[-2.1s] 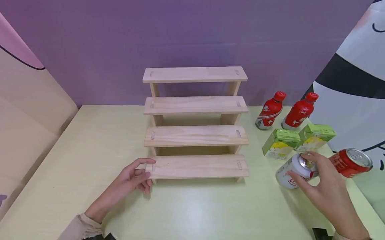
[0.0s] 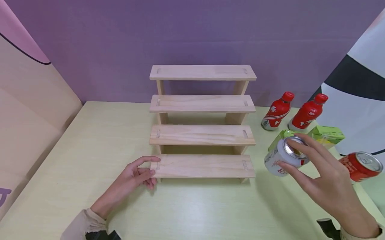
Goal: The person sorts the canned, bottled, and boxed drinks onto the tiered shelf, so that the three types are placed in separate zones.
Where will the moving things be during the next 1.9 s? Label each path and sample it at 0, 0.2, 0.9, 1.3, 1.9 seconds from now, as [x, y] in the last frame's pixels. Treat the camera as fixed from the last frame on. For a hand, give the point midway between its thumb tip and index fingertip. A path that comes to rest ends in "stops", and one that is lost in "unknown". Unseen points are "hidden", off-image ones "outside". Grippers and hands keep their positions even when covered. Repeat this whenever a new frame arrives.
white soda can with red lettering: [286, 157] [284, 152] [277, 144] [271, 132] [263, 110]
right hand: [288, 154] [286, 151] [282, 143] [277, 131] [267, 106]

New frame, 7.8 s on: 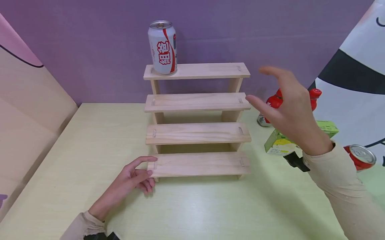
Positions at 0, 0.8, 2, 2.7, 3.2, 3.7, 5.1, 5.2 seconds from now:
red soda can: [360, 157] [360, 157] [360, 157] [360, 157] [340, 157] [340, 158] [350, 167] [351, 165]
right hand: [259, 88] [287, 121] [341, 137] [360, 145] [351, 149] [351, 150] [353, 153] [355, 152]

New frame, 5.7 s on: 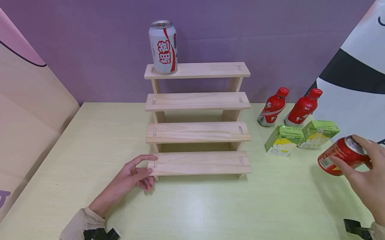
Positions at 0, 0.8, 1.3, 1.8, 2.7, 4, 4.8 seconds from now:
red soda can: [345, 155] [341, 139] [332, 132] [326, 128] [311, 113] [279, 84] [253, 62]
right hand: [347, 146] [340, 131] [332, 126] [325, 123] [310, 107] [281, 77] [258, 53]

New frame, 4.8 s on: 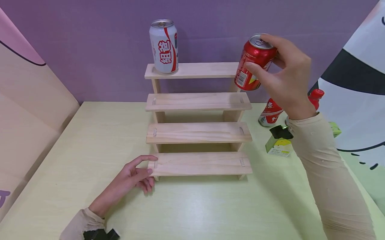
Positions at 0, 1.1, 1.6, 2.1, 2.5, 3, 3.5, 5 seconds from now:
red soda can: [255, 63] [231, 45] [225, 46] stops
right hand: [260, 53] [234, 34] [229, 33] [229, 36] [229, 36] [239, 47] [252, 65] [285, 112]

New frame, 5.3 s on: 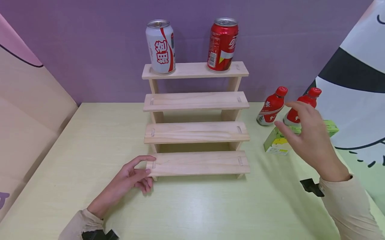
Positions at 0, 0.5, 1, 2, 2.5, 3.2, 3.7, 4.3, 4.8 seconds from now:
green and yellow drink carton: [279, 141] [279, 141] [274, 139] [275, 139] [276, 142] [268, 142] [265, 142] [270, 145] hidden
right hand: [284, 115] [281, 127] [279, 134] [281, 134] [283, 135] [274, 135] [271, 130] [276, 129] [278, 126]

